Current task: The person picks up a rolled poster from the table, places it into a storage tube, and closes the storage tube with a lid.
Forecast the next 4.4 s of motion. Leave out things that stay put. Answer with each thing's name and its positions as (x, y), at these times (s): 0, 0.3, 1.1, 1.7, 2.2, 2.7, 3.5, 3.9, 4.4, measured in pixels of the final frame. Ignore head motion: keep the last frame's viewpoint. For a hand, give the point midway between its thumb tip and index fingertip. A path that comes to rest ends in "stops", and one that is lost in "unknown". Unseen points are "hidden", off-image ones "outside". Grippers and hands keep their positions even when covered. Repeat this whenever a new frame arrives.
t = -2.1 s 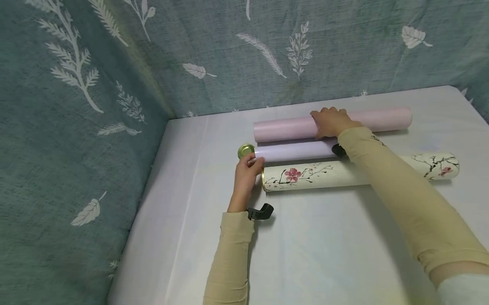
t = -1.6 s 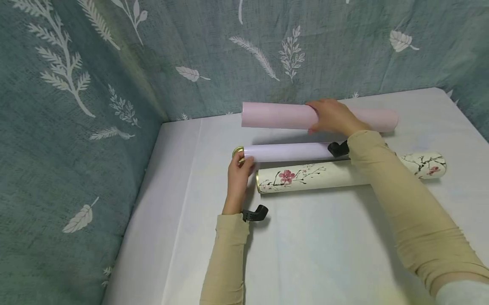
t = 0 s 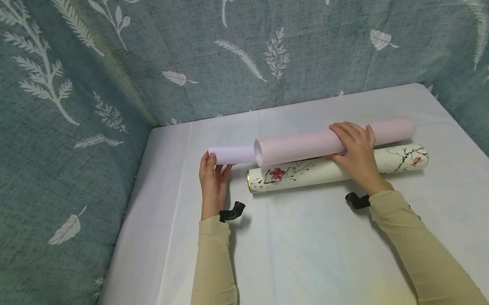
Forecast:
rolled pale lavender poster: (247, 154) (247, 154) (247, 152) (245, 154) (236, 156) (222, 155) (200, 156) (198, 156) (205, 160)
left hand: (208, 152) (205, 152) (208, 152) (208, 154) (194, 157) (184, 159) (163, 170) (160, 172) (165, 168)

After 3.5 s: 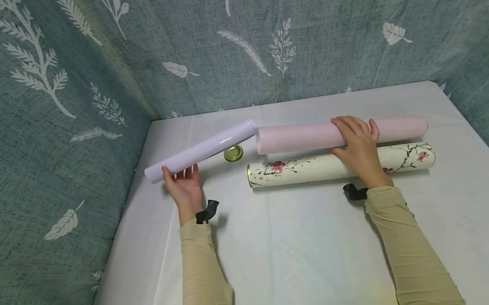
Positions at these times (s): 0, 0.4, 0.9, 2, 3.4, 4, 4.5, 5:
rolled pale lavender poster: (201, 152) (199, 152) (206, 156) (212, 153) (219, 149) (222, 149) (225, 148) (227, 147)
left hand: (163, 165) (160, 168) (165, 164) (166, 161) (171, 157) (174, 156) (178, 154) (180, 153)

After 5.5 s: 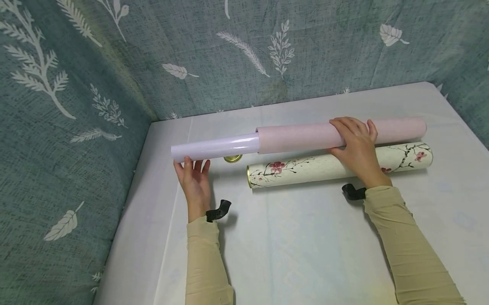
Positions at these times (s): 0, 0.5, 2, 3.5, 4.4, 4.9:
rolled pale lavender poster: (229, 147) (232, 146) (241, 145) stops
left hand: (179, 154) (182, 153) (189, 152) (197, 150) (200, 149) (202, 149)

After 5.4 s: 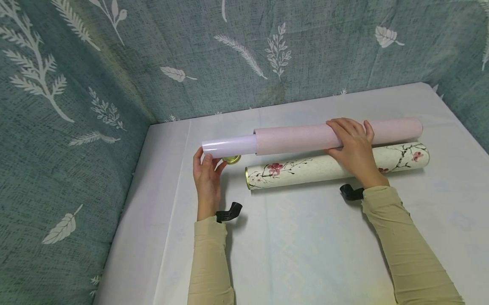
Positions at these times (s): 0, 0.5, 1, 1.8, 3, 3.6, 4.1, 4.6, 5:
left hand: (203, 151) (206, 151) (208, 151) (212, 149) (216, 148) (219, 149) (222, 148) (225, 148) (228, 149)

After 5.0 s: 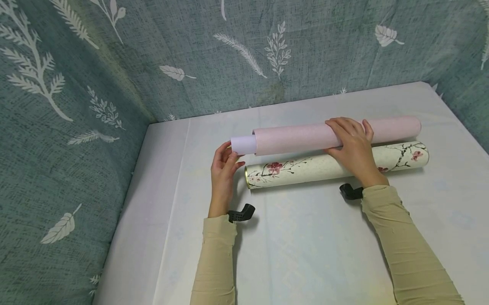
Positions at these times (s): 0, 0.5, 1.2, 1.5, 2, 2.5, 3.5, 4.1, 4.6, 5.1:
left hand: (227, 148) (231, 148) (235, 148) (238, 149) (241, 149) (244, 151) (248, 152) (242, 152) (221, 154) (225, 161)

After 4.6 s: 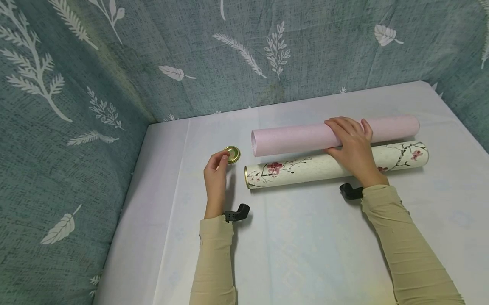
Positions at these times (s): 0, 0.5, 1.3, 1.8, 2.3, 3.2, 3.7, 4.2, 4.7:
gold metal lid: (231, 154) (231, 154) (233, 165) (232, 166) (230, 166) (224, 165) (224, 162) (221, 160) (222, 158)
left hand: (221, 154) (225, 161) (230, 171) (227, 163) (226, 163) (222, 163) (223, 165) (221, 162) (222, 161)

